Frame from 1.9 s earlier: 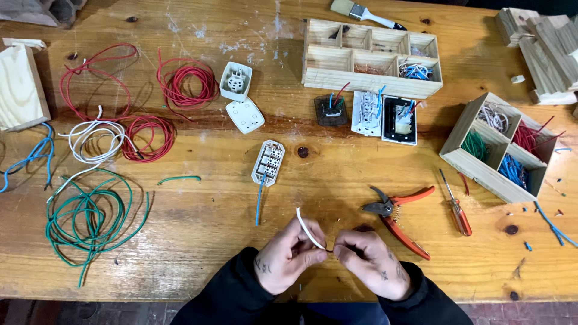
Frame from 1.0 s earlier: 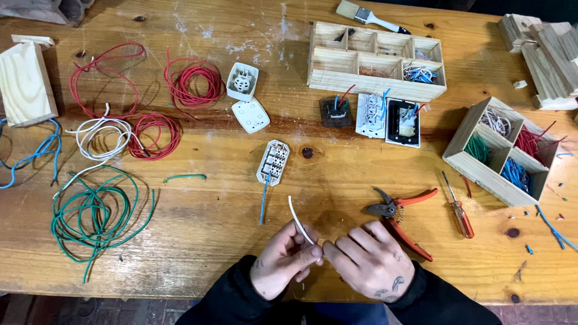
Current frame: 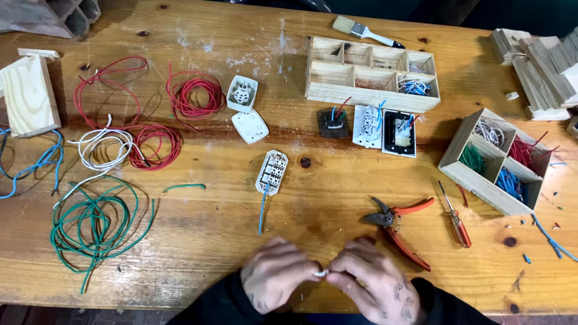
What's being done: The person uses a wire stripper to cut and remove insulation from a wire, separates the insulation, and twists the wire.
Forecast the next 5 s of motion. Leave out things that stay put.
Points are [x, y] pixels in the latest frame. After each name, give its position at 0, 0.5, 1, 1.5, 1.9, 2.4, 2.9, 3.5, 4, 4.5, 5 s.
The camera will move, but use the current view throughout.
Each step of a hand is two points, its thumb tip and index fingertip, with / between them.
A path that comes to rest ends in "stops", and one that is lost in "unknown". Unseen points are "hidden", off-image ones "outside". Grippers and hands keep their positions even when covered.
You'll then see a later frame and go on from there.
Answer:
short white wire: [319, 274] [293, 254] [304, 290] [309, 295] [308, 276] [297, 272] [320, 272] [323, 263] [316, 257] [302, 258] [308, 243]
left hand: [320, 273]/[317, 276] [310, 259]/[316, 273] [324, 286]/[319, 282] [306, 264]/[312, 259] [319, 279]/[326, 275] [309, 276]/[312, 269] [324, 278]/[330, 270] [324, 270]/[326, 271] [323, 280]/[326, 246] [304, 234]/[306, 237] [301, 232]/[304, 237]
right hand: [327, 278]/[332, 277] [330, 265]/[324, 258] [327, 287]/[332, 282] [332, 285]/[336, 277] [333, 268]/[331, 261] [416, 239]/[341, 236] [338, 283]/[333, 255] [329, 263]/[331, 259] [327, 250]/[329, 246] [308, 247]/[312, 242] [314, 249]/[316, 244]

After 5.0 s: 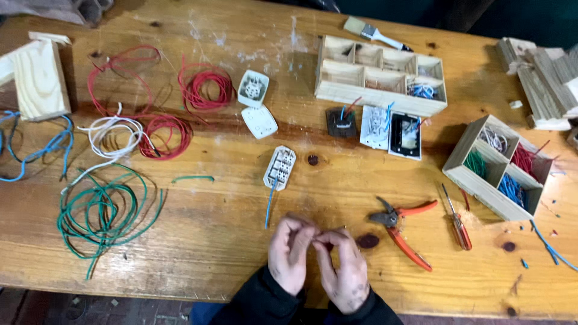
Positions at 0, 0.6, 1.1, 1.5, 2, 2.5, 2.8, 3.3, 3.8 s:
short white wire: [313, 238] [328, 252] [323, 247] [325, 258] [333, 254] [326, 259] [325, 245] [332, 241] [335, 246]
orange-handled cutting shears: [397, 222] [397, 222] [397, 222] [397, 222] [397, 222] [397, 222] [397, 222] [386, 274] [356, 279]
left hand: [307, 228]/[310, 232] [336, 258]/[334, 233] [316, 240]/[324, 252] [323, 245]/[330, 255] [333, 265]/[334, 253] [328, 261]/[330, 262] [323, 250]/[330, 247] [321, 239]/[329, 233] [318, 246]/[332, 239]
right hand: [319, 245]/[320, 240] [338, 258]/[331, 276] [323, 255]/[325, 276] [326, 268]/[320, 275] [348, 252]/[341, 270] [343, 246]/[335, 242] [375, 258]/[408, 199] [387, 283]/[371, 257] [339, 292]/[337, 259]

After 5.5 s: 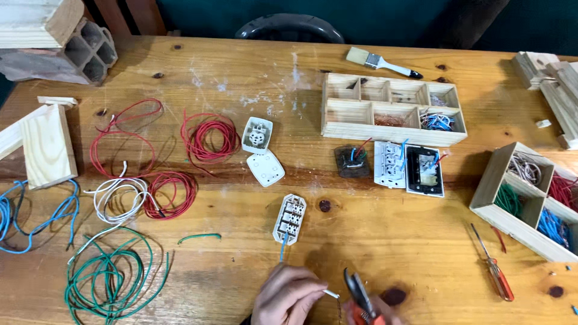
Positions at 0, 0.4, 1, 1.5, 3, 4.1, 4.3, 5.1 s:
short white wire: [327, 292] [337, 296] [334, 305] [318, 304] outside outside outside outside
orange-handled cutting shears: [365, 307] outside outside outside outside outside outside outside
left hand: [325, 288]/[325, 282] [331, 293]/[331, 289] [327, 302]/[324, 298] [320, 296]/[326, 299] outside/[344, 324] outside outside/[355, 323] [362, 318]/[366, 318]
right hand: [360, 298]/[360, 303] [347, 323]/[345, 321] outside outside outside/[417, 317] outside/[427, 321] outside outside

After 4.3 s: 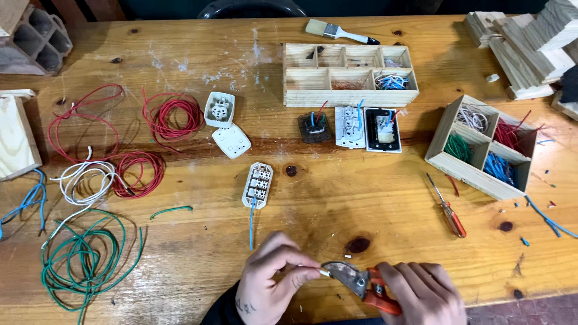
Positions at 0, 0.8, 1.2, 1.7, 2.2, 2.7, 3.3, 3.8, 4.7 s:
short white wire: [321, 272] [340, 278] [342, 247] [336, 243] [336, 238] [319, 241] [332, 252] [341, 269] [328, 240]
orange-handled cutting shears: [368, 284] [370, 274] [393, 263] [375, 265] [344, 275] [344, 274] [350, 281] [363, 267] [341, 293]
left hand: [317, 268]/[316, 265] [335, 272]/[339, 271] [322, 260]/[317, 232] [313, 272]/[319, 266] [331, 274]/[335, 262] [324, 270]/[326, 254] [329, 279]/[326, 253] [336, 286]/[336, 277] [319, 271]/[329, 262]
right hand: [374, 288]/[381, 269] [356, 287]/[352, 275] [371, 271]/[369, 253] [351, 274]/[353, 255] [336, 278]/[344, 251] [337, 291]/[355, 256] [344, 294]/[360, 259] [351, 280]/[374, 254] [326, 312]/[327, 280]

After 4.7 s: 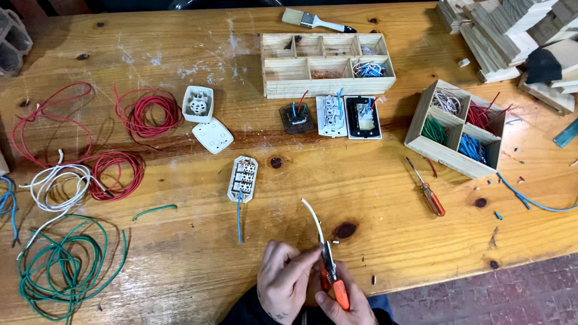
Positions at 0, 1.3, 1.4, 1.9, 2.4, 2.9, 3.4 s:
short white wire: [317, 225] [319, 222] [319, 223] [298, 237] [291, 244] stops
orange-handled cutting shears: [332, 275] [334, 276] [334, 276] [326, 283] [320, 289] stops
left hand: [310, 255]/[319, 246] [312, 255]/[301, 264] [313, 257]/[302, 261] [298, 230]/[298, 236] [289, 238]/[294, 239] [286, 237]/[291, 239] [287, 234]/[293, 233]
right hand: [319, 295]/[318, 264] [323, 292]/[320, 290] [322, 292]/[318, 290] [318, 297]/[317, 288] [310, 310]/[308, 304] [313, 310]/[313, 296] [308, 298]/[317, 297]

